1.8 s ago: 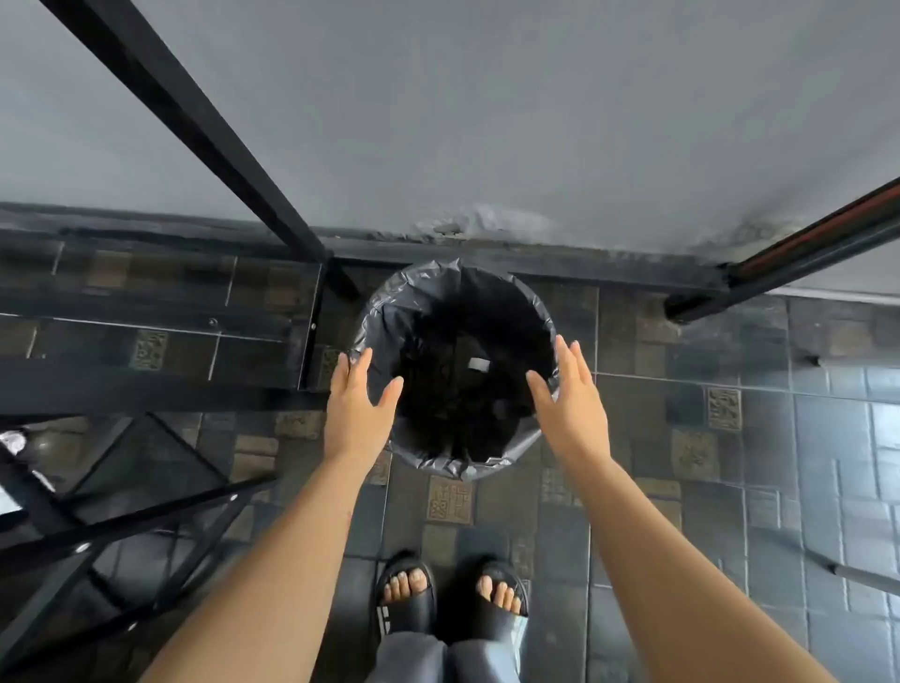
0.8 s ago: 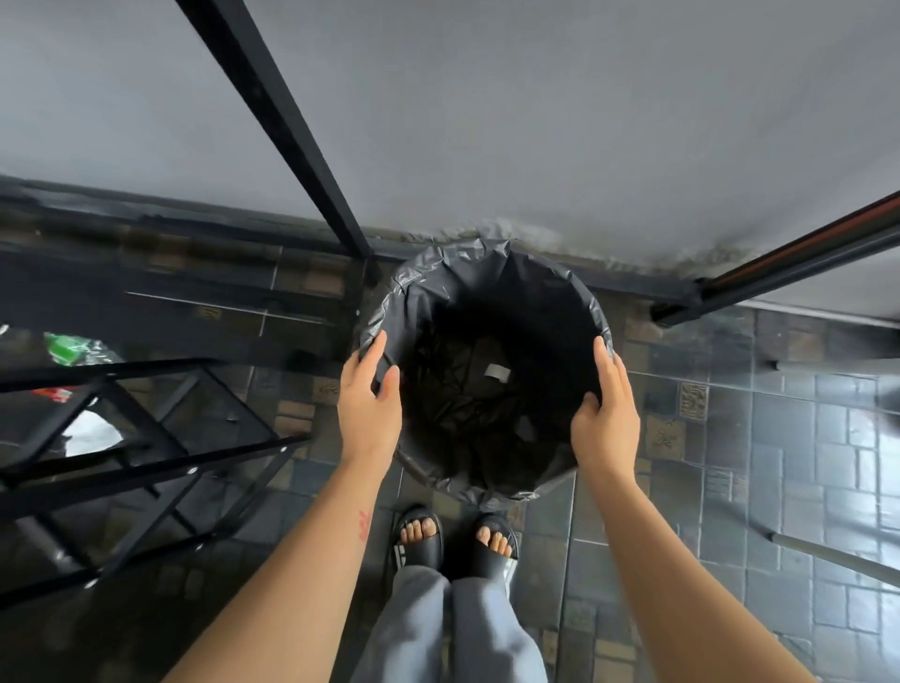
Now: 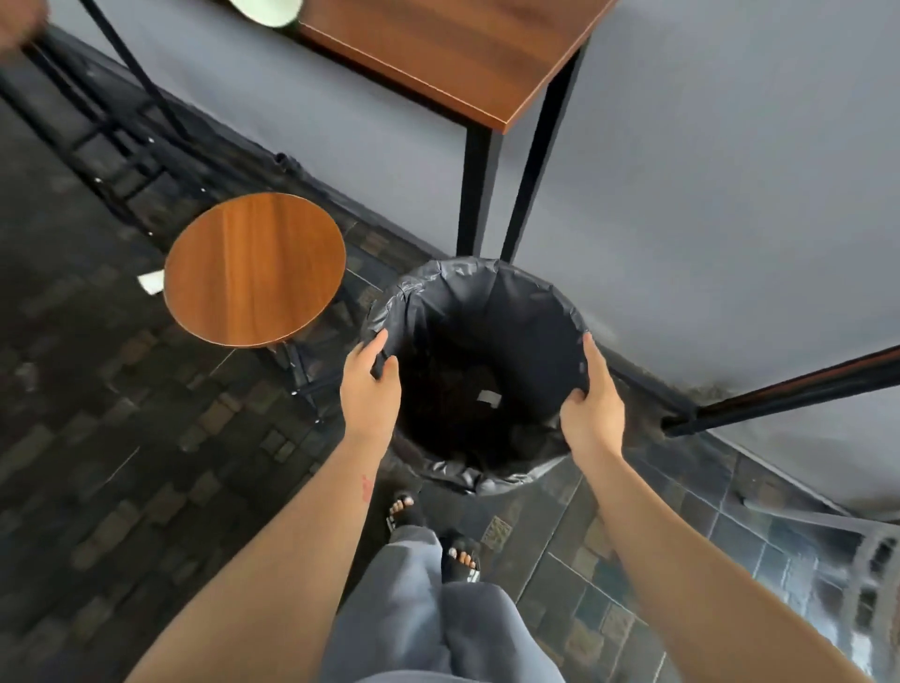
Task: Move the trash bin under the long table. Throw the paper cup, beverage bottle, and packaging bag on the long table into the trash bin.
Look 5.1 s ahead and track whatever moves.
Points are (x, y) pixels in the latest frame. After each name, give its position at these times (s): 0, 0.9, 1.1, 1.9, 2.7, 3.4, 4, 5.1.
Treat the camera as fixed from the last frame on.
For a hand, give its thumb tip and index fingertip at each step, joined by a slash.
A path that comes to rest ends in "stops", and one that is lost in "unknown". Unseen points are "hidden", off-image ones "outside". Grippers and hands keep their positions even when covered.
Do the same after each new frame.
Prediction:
trash bin with black liner: (478, 375) (16, 418) outside outside outside (49, 53) (103, 70) (79, 64)
stacked white paper cups: (267, 8) (267, 8) (267, 8) (267, 8) (267, 8) (267, 8) (267, 8) (107, 82)
left hand: (390, 356)/(385, 330) outside outside outside outside outside (47, 17)/outside (19, 11)/outside
right hand: (583, 400)/(591, 331) (155, 406)/(148, 329) (64, 348)/(52, 273) outside (41, 69)/(59, 21) (107, 103)/(133, 55) outside (93, 92)/(145, 72)

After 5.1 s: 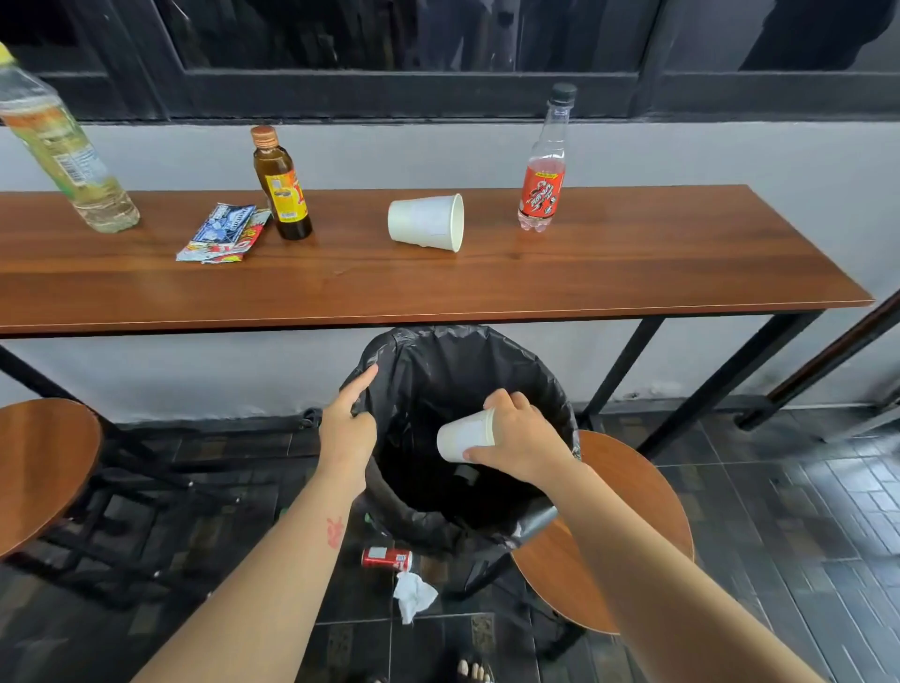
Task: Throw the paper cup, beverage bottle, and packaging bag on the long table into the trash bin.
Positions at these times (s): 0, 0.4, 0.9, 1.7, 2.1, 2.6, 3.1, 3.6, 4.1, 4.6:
trash bin with black liner: (461, 437) (448, 433) (455, 434) (453, 436) (442, 449) (432, 455) (417, 454) (404, 440) (394, 441) (351, 452)
stacked white paper cups: (468, 437) (302, 463) stops
clear bottle with red label: (546, 166) (546, 166) (546, 166) (523, 233) (444, 424) (381, 464) stops
white paper cup: (426, 223) (426, 223) (426, 223) (426, 223) (426, 223) (426, 223) (426, 223) (421, 223) (377, 280) (344, 460)
left hand: (363, 425)/(376, 364) (348, 419)/(360, 359) (349, 418)/(365, 360) (344, 419)/(354, 364) (331, 430)/(340, 374) (324, 435)/(331, 380) (311, 437)/(318, 381) (298, 431)/(303, 376) (281, 446)/(281, 386) (234, 467)/(225, 407)
right hand: (466, 454)/(487, 407) (481, 369)/(501, 349) (529, 177)/(588, 159) (505, 236)/(519, 227) (428, 441)/(436, 410) (429, 419)/(435, 390) (427, 259)/(475, 196) (422, 248)/(447, 194) (389, 309)/(405, 254) (360, 474)/(352, 419)

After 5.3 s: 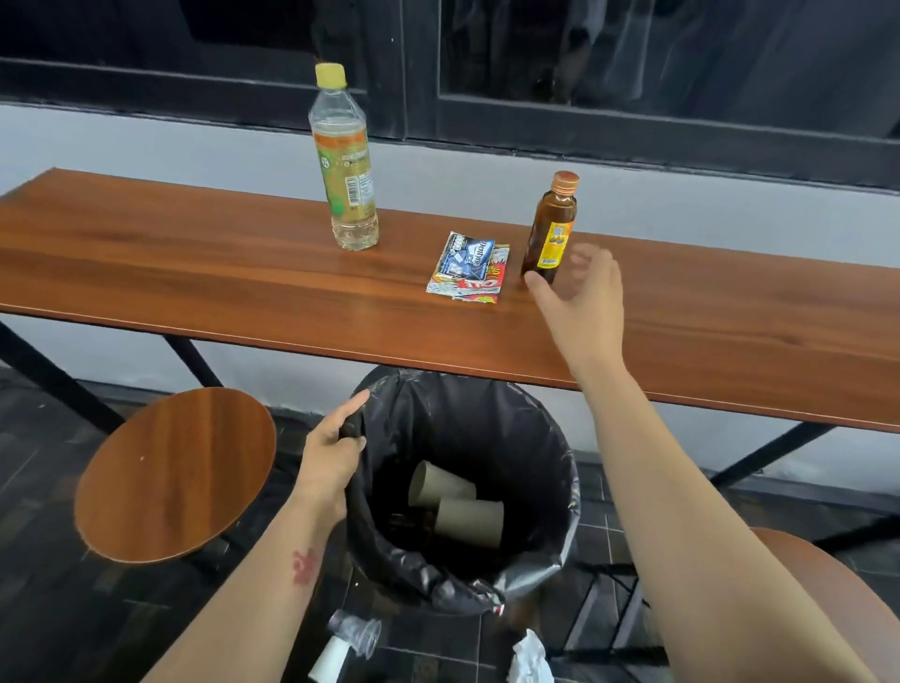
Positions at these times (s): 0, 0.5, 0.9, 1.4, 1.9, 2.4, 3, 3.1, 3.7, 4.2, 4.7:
trash bin with black liner: (461, 489) (451, 466) (446, 466) (432, 481) (427, 479) (433, 471) (437, 467) (438, 469) (421, 479) (407, 476) (370, 463)
brown bottle with yellow label: (550, 231) (548, 225) (507, 260) (428, 442) (429, 468) (429, 468) (429, 468) (429, 468) hidden hidden hidden
colorful packaging bags: (468, 268) (468, 268) (468, 268) (468, 268) (468, 268) (461, 266) (445, 308) (438, 326) (393, 461) (393, 472) (333, 452)
left hand: (357, 448)/(374, 392) (352, 425)/(362, 374) (344, 430)/(355, 377) (327, 439)/(334, 386) (321, 440)/(326, 390) (328, 432)/(335, 382) (331, 431)/(336, 380) (332, 435)/(337, 382) (312, 455)/(311, 399) (292, 453)/(292, 400) (251, 452)/(253, 396)
right hand: (532, 273)/(571, 249) (524, 237)/(559, 224) (480, 277)/(494, 252) (439, 479)/(447, 431) (429, 456)/(423, 428) (433, 303)/(467, 249) (434, 346)/(434, 305) (431, 381)/(428, 321) (442, 466)/(384, 446) (370, 489)/(368, 431) (347, 229)/(378, 198)

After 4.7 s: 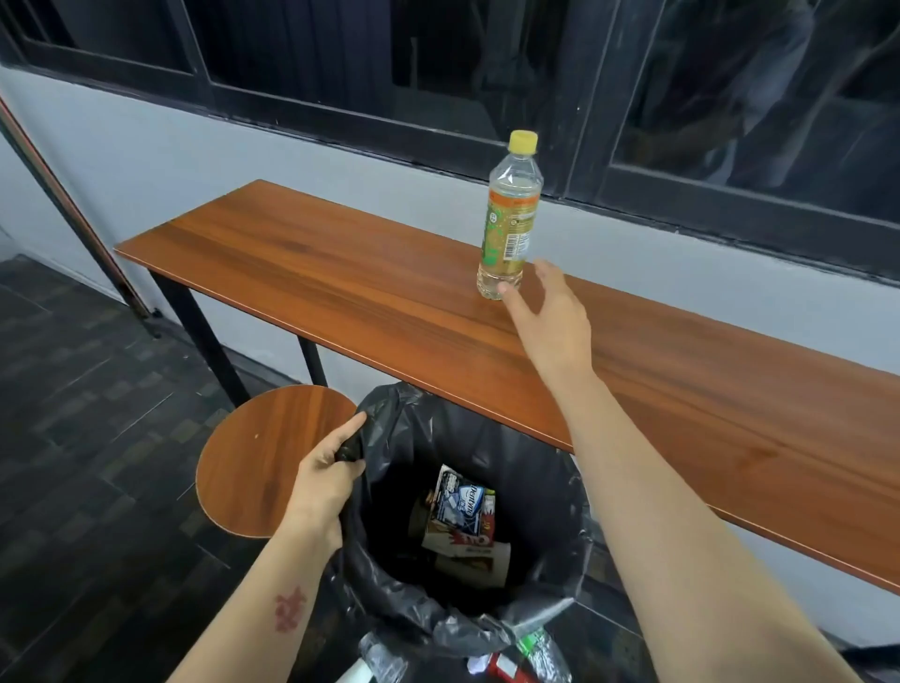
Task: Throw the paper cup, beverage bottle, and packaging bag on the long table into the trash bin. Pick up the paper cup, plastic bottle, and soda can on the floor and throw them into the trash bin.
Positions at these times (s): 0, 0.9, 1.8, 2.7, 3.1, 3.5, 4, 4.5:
trash bin with black liner: (464, 518) (444, 503) (448, 581) (390, 671) outside outside outside outside
tea bottle with yellow cap: (509, 218) (459, 315) (432, 540) (300, 682) stops
left hand: (359, 471)/(373, 419) (339, 466)/(354, 413) (345, 523)/(353, 468) (294, 623)/(300, 556) outside/(244, 660) outside outside outside/(219, 661)
right hand: (502, 285)/(536, 259) (432, 347)/(467, 300) (444, 545)/(460, 480) (507, 628)/(518, 566) outside outside outside/(351, 676) outside/(344, 649)

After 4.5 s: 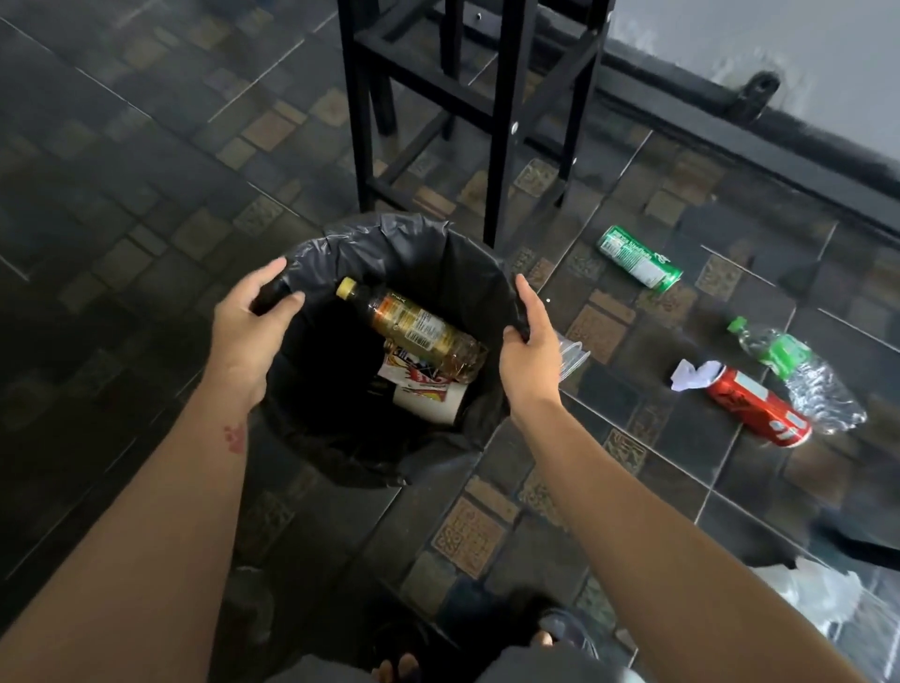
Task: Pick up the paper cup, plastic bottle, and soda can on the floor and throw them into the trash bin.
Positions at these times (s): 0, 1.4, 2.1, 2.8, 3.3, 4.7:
trash bin with black liner: (387, 348) (369, 311) stops
clear plastic cup: (570, 358) (604, 304) (633, 394) (650, 385) (749, 267) (558, 378)
white paper cup: (539, 365) (539, 365) (539, 365) (616, 369) (721, 299) (421, 402)
left hand: (303, 294)/(290, 256) (406, 246)/(378, 198) (557, 382)/(560, 337) (601, 380)/(584, 345) (682, 214)/(610, 165) (715, 389)/(693, 346)
right hand: (517, 336)/(525, 282) (603, 352)/(608, 317) (618, 430)/(650, 385) (629, 417)/(663, 375) (685, 305)/(771, 252) (749, 423)/(776, 389)

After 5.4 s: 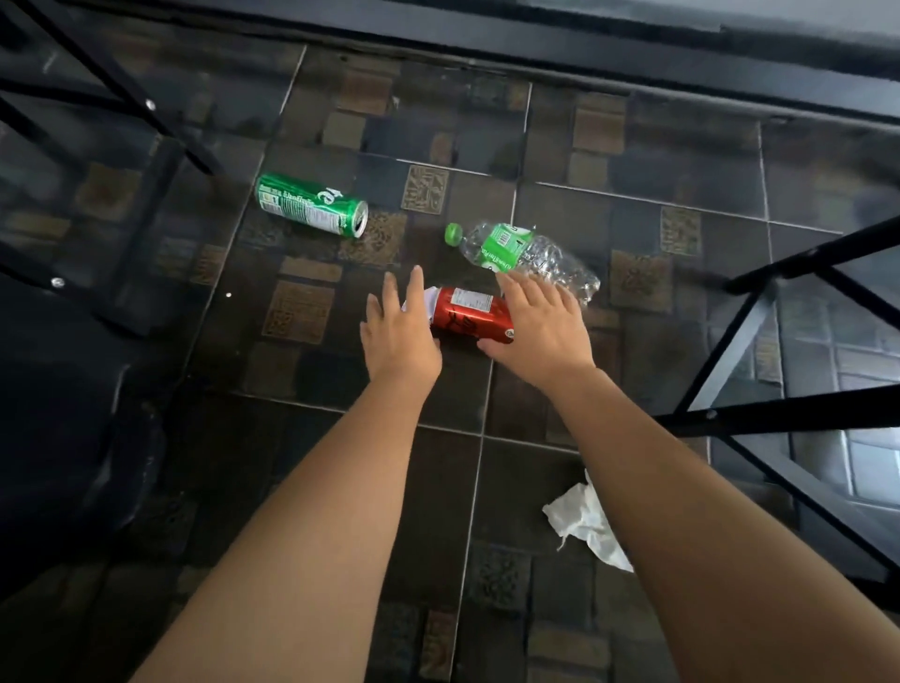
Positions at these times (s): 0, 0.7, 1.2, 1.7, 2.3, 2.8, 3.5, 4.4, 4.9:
small crumpled paper scrap: (429, 301) (375, 319) outside outside hidden hidden hidden hidden hidden
red soda can: (474, 314) (463, 315) (135, 206) outside outside stops
crumpled white tissue: (586, 521) (586, 521) (586, 521) (586, 521) (582, 536) (580, 547) hidden (531, 323) (262, 231)
crushed clear bottle with green label: (525, 258) (525, 258) (525, 258) (525, 258) (525, 258) (525, 258) (525, 258) (470, 289) (235, 235)
left hand: (432, 342)/(412, 267) (368, 319)/(364, 300) outside outside outside (518, 477)/(500, 418) (496, 344)/(475, 300) (474, 304)/(463, 307) (180, 251)/(190, 242)
right hand: (480, 336)/(503, 266) (458, 344)/(487, 300) (54, 240)/(154, 160) outside (101, 328)/(137, 265) (561, 507)/(603, 445) (580, 324)/(575, 286) (509, 312)/(526, 289) (282, 217)/(288, 183)

